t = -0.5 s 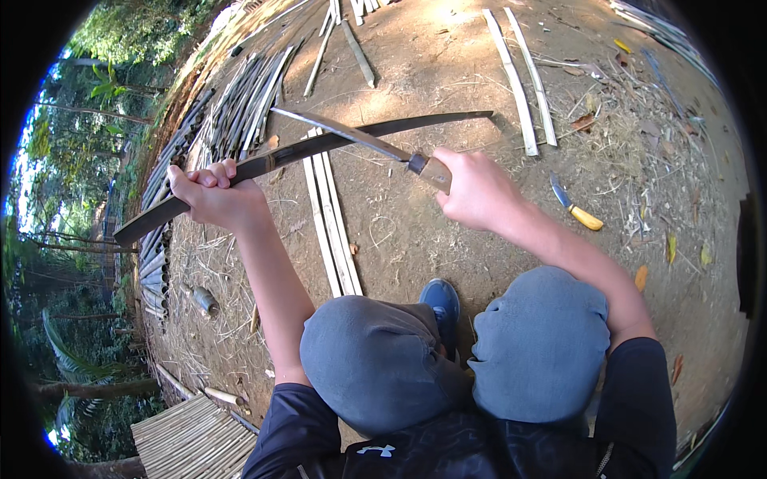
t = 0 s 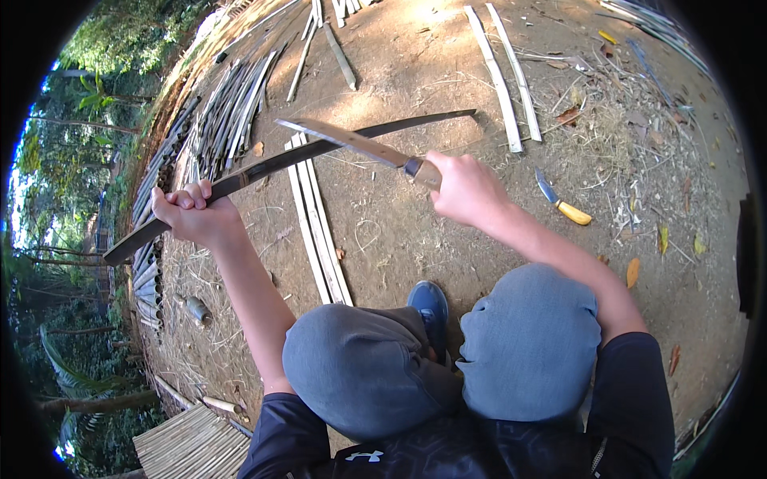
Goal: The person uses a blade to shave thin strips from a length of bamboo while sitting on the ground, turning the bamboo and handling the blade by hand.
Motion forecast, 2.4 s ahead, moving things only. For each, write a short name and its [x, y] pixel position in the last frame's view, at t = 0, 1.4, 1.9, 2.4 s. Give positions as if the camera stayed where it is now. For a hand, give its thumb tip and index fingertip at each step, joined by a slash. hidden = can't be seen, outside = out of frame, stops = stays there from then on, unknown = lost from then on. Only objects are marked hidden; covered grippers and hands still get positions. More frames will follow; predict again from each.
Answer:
long dark bamboo strip: [288, 158] [302, 154] [274, 171] [280, 171]
machete with wooden handle: [366, 146] [408, 126] [398, 131] [433, 118]
left hand: [153, 193]/[175, 205] [161, 199]/[177, 206] [168, 199]/[181, 204] [176, 200]/[186, 204]
right hand: [440, 195]/[434, 178] [445, 180]/[445, 173] [447, 179]/[449, 167] [461, 168]/[463, 156]

